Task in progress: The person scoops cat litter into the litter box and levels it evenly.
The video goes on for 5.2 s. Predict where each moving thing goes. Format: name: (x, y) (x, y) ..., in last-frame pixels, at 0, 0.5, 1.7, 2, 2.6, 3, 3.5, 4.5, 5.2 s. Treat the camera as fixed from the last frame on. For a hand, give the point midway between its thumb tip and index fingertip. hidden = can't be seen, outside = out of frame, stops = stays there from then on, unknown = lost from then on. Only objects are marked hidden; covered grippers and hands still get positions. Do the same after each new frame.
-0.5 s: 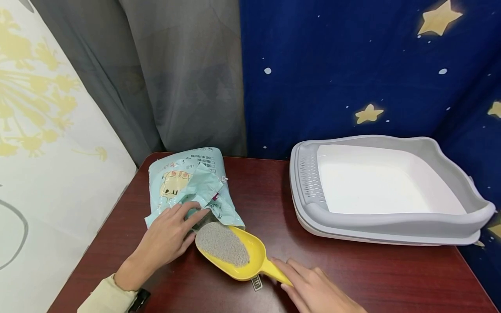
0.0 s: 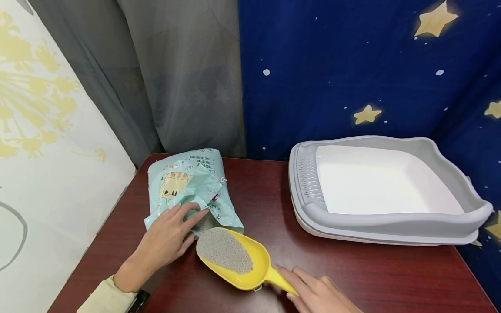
yellow plastic scoop: (247, 262) (262, 264) (330, 224) (351, 207) (384, 186) (394, 178) (404, 180) (400, 182) (400, 192)
right hand: (275, 281) (295, 287) (359, 251) (377, 236) (406, 210) (416, 203) (432, 201) (437, 195) (441, 199)

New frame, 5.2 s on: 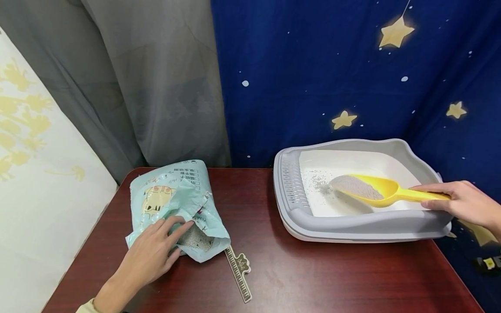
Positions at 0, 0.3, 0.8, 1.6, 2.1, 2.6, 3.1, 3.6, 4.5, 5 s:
yellow plastic scoop: (379, 191) (378, 193) (374, 191) (375, 195) (382, 196) (390, 188) (383, 181) (367, 178) (354, 178) (358, 178)
right hand: (415, 195) (412, 196) (405, 191) (407, 194) (417, 194) (425, 185) (416, 176) (395, 172) (384, 176) (395, 186)

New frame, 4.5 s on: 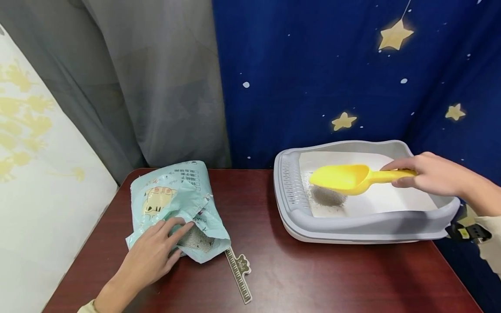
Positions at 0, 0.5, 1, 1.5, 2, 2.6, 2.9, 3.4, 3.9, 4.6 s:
yellow plastic scoop: (354, 179) (357, 179) (348, 186) (322, 206) (284, 233) (249, 263) (239, 263) (250, 250) (248, 251) (254, 239)
left hand: (181, 238) (181, 238) (181, 238) (181, 238) (184, 232) (183, 231) (181, 231) (183, 232) (186, 229) (195, 213)
right hand: (383, 177) (394, 187) (389, 203) (367, 222) (328, 247) (289, 273) (276, 280) (283, 270) (282, 272) (286, 259)

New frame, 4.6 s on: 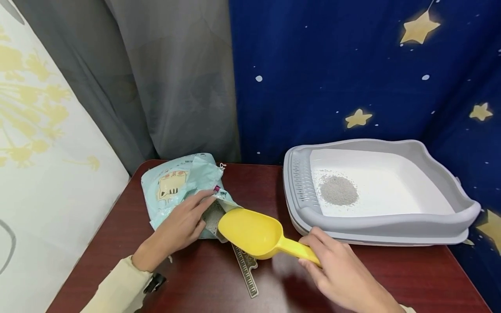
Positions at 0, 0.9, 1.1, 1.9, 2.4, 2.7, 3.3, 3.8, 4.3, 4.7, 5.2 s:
yellow plastic scoop: (262, 236) (257, 240) (257, 240) (250, 238) (243, 235) (240, 233) (242, 235) (237, 231) (236, 230) (240, 235) (250, 244)
right hand: (295, 257) (285, 260) (286, 261) (278, 256) (268, 258) (262, 257) (265, 259) (258, 255) (256, 255) (264, 264) (277, 272)

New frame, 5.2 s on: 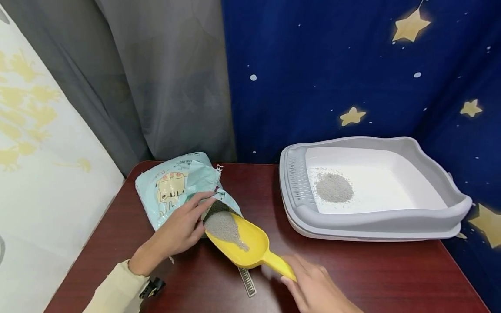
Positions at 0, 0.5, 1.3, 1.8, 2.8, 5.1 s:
yellow plastic scoop: (247, 243) (258, 247) (289, 228) (333, 196) (400, 182) (399, 187)
right hand: (274, 270) (289, 275) (324, 262) (365, 228) (435, 202) (438, 192)

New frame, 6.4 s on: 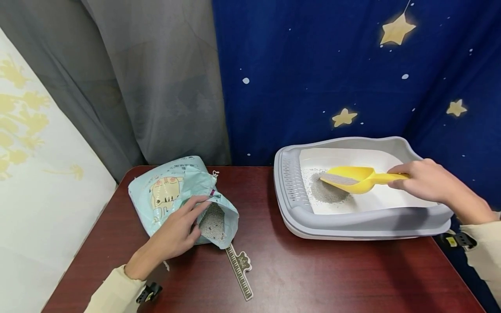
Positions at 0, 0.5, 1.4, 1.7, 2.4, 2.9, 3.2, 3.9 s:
yellow plastic scoop: (359, 179) (353, 184) (366, 196) (373, 196) (375, 187) (362, 184) (350, 190) (318, 214)
right hand: (385, 181) (382, 184) (395, 191) (402, 191) (412, 189) (402, 190) (395, 198) (364, 223)

